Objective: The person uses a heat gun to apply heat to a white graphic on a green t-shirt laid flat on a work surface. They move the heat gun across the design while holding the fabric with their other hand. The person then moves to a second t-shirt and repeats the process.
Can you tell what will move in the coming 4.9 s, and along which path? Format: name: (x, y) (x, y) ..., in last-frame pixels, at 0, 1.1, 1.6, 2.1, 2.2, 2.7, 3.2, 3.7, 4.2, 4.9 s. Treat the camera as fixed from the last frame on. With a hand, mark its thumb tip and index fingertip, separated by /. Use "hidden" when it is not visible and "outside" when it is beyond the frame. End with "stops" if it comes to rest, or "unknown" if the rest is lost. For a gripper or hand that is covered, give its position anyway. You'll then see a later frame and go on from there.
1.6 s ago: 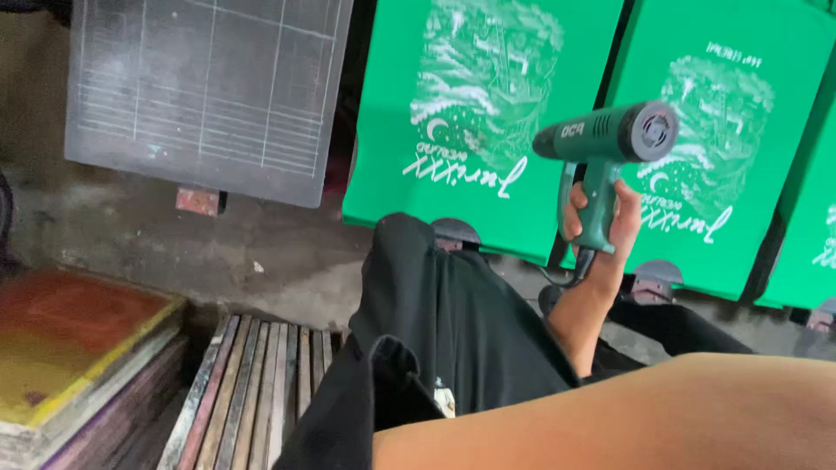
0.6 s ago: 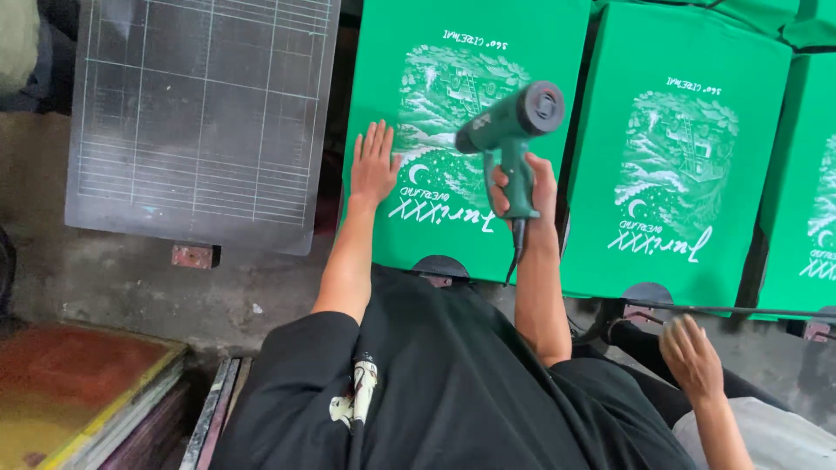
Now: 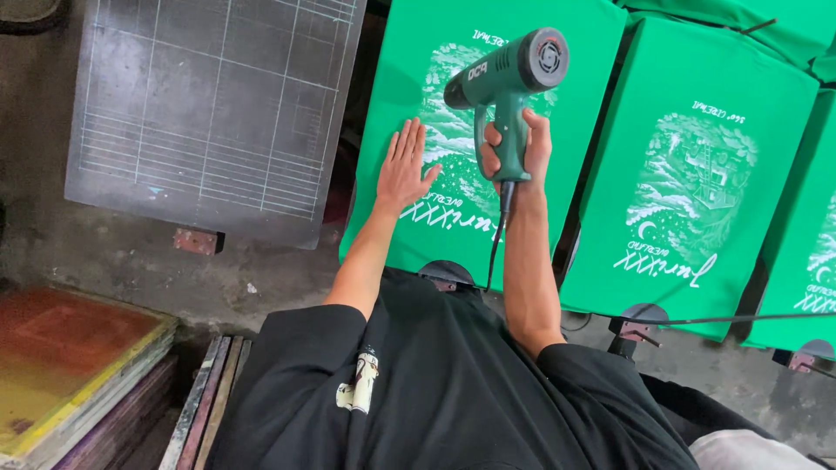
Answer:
green heat gun with black cord: (507, 86) (562, 151) (595, 201) (582, 251) (574, 262) (515, 261) (496, 204) (513, 185) (495, 235) (566, 231)
left hand: (440, 163)/(422, 125) (451, 174)/(443, 139) (451, 177)/(446, 143) (454, 203)/(450, 168) (453, 203)/(450, 169) (424, 189)/(423, 163) (420, 197)/(411, 167) (425, 203)/(411, 169) (397, 181)/(399, 158) (451, 214)/(446, 177)
right hand: (528, 109)/(506, 121) (583, 173)/(558, 181) (608, 225)/(583, 232) (601, 276)/(573, 278) (589, 285)/(557, 292) (536, 284)/(512, 283) (512, 233)/(485, 240) (527, 209)/(498, 216) (516, 265)/(500, 259) (573, 259)/(559, 260)

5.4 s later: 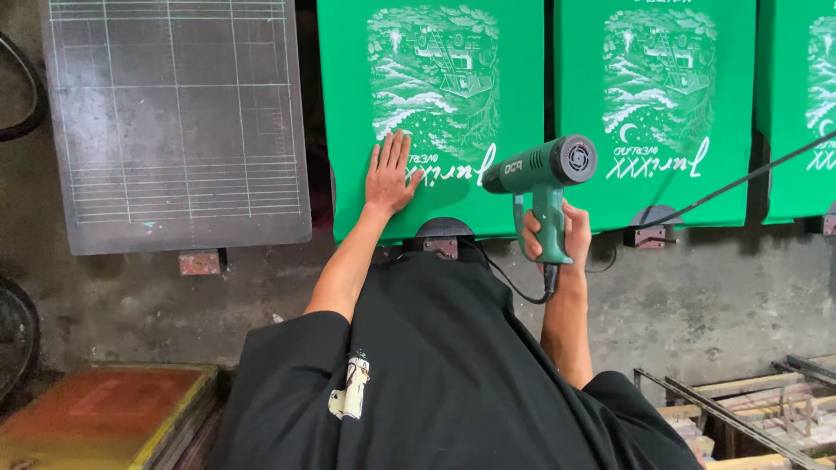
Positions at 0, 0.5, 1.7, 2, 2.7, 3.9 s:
green heat gun with black cord: (542, 179) (543, 173) outside outside (814, 232) (226, 334)
left hand: (425, 170)/(409, 137) (424, 169)/(409, 137) (427, 169)/(414, 135) (431, 167)/(417, 137) (421, 208)/(396, 180) (145, 369)/(99, 356)
right hand: (564, 204)/(552, 205) (524, 214)/(537, 201) (781, 229)/(804, 235) (797, 169)/(809, 181) (749, 230)/(757, 235) (256, 384)/(226, 343)

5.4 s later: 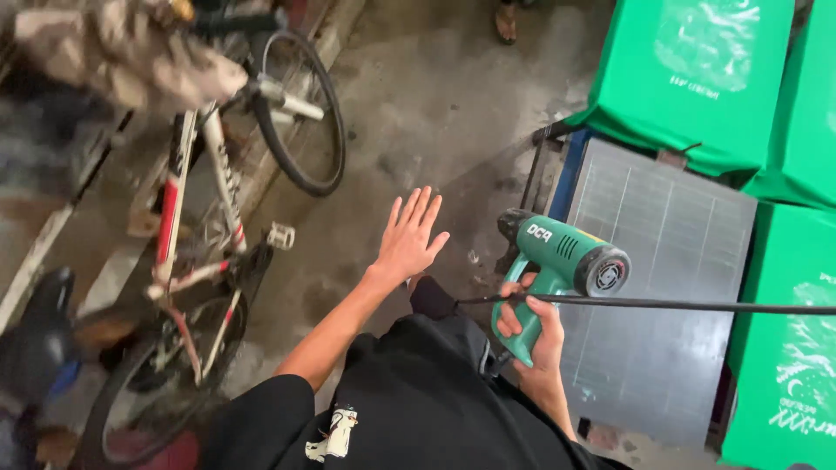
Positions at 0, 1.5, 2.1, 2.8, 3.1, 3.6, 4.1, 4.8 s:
green heat gun with black cord: (555, 261) outside outside outside outside outside outside outside
left hand: (447, 236)/(438, 198) outside outside outside outside outside outside outside
right hand: (530, 300)/(526, 281) outside outside outside outside outside outside outside

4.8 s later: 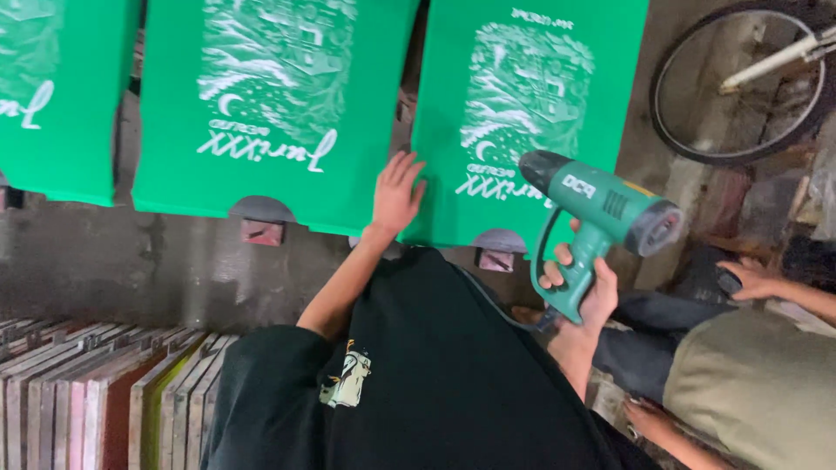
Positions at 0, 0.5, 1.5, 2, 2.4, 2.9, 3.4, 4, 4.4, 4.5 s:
green heat gun with black cord: (596, 211) (627, 211) (522, 181) (531, 167) (533, 165) (517, 185) (542, 166) (530, 175) (521, 183) (525, 184)
left hand: (422, 182)/(425, 163) (457, 187)/(452, 161) (446, 186)/(452, 162) (467, 196)/(452, 160) (457, 187)/(451, 161) (446, 181)/(446, 159) (461, 185)/(448, 156) (460, 186)/(445, 153) (448, 181)/(442, 155) (450, 182)/(444, 156)
right hand: (608, 263)/(570, 243) (630, 259)/(603, 224) (528, 218)/(507, 199) (534, 204)/(516, 184) (535, 203)/(518, 181) (527, 223)/(503, 203) (545, 204)/(526, 184) (537, 213)/(515, 192) (537, 221)/(507, 202) (539, 223)/(512, 204)

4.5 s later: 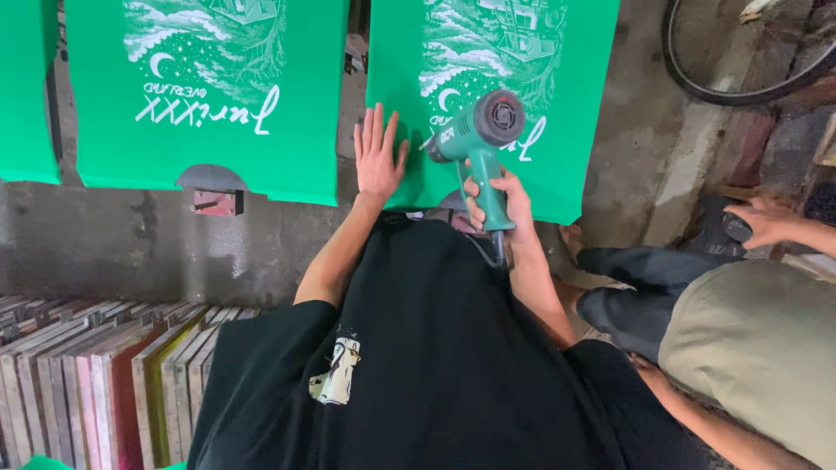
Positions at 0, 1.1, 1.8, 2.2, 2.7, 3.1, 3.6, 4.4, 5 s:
green heat gun with black cord: (477, 138) (512, 128) (500, 145) (500, 140) (486, 133) (489, 118) (529, 124) (521, 151) (539, 135)
left hand: (407, 142)/(396, 113) (427, 159)/(431, 143) (421, 155)/(424, 134) (418, 154)/(421, 137) (409, 148)/(406, 123) (415, 150)/(409, 122) (427, 157)/(416, 121) stops
right hand: (492, 182)/(465, 162) (515, 173)/(493, 149) (508, 189)/(483, 165) (510, 186)/(482, 159) (499, 180)/(470, 155) (497, 162)/(474, 138) (538, 166)/(510, 143) (534, 194)/(503, 170) (551, 180)/(519, 155)

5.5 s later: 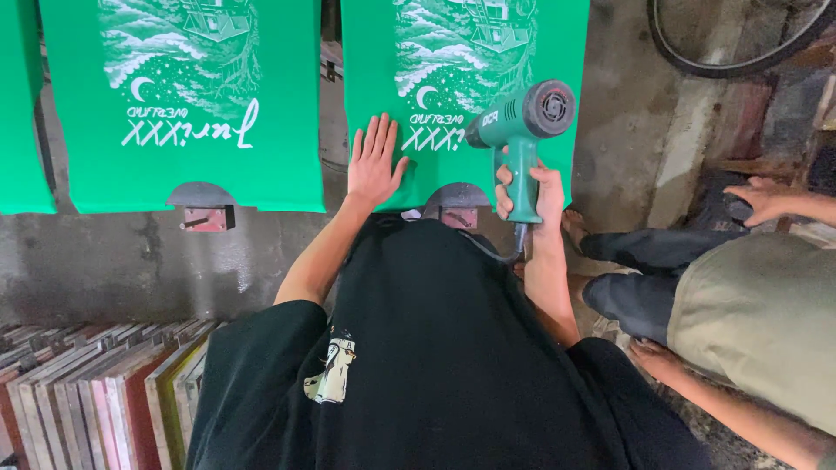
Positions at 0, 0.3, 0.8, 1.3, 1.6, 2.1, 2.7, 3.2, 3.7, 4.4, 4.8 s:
green heat gun with black cord: (520, 129) (515, 141) (537, 131) (544, 123) (557, 121) (555, 132) (575, 150) (576, 130) (593, 110) (596, 94) (592, 108)
right hand: (535, 171)/(503, 148) (532, 184)/(498, 162) (547, 174)/(519, 151) (558, 164)/(526, 141) (567, 163)/(537, 140) (567, 176)/(534, 152) (578, 192)/(553, 169) (583, 172)/(555, 148) (598, 152)/(571, 128) (600, 139)/(572, 113) (595, 153)/(568, 127)

